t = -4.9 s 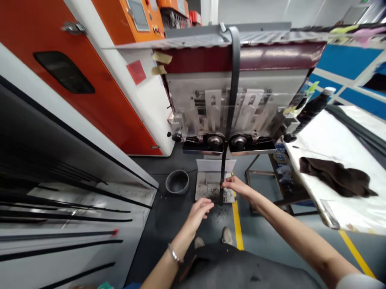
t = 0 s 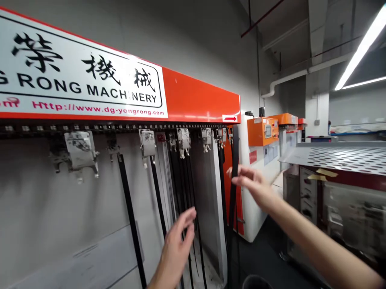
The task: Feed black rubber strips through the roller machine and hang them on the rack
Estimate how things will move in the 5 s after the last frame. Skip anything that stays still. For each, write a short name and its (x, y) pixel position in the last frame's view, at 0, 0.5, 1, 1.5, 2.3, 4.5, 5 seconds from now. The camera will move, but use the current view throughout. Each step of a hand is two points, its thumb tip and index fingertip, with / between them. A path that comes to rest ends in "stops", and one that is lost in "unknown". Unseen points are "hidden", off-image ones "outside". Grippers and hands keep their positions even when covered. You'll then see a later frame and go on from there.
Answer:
black rubber strip: (232, 213) (213, 189) (213, 181) (212, 181) (211, 186) hidden hidden
left hand: (197, 226)/(198, 213) (208, 129)/(210, 138) (208, 129)/(211, 137) (209, 129)/(211, 137) (214, 133)/(211, 137) unknown
right hand: (233, 180)/(235, 180) (212, 194)/(216, 194) (209, 181)/(213, 182) stops

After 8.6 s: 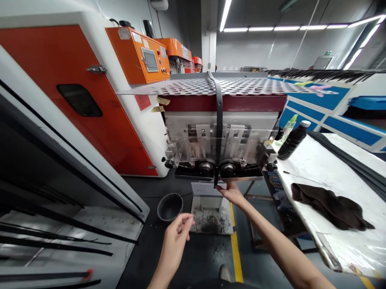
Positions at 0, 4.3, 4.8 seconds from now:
black rubber strip: hidden (213, 217) outside

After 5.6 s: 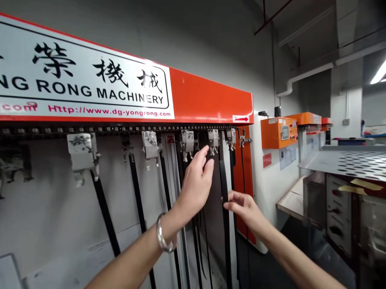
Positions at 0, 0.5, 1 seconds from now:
black rubber strip: (226, 225) (219, 193) (218, 190)
left hand: (213, 159)/(208, 147) (213, 130)/(217, 139) (218, 135)/(217, 141)
right hand: (225, 205)/(230, 207) (217, 190)/(222, 192) (215, 180)/(219, 183)

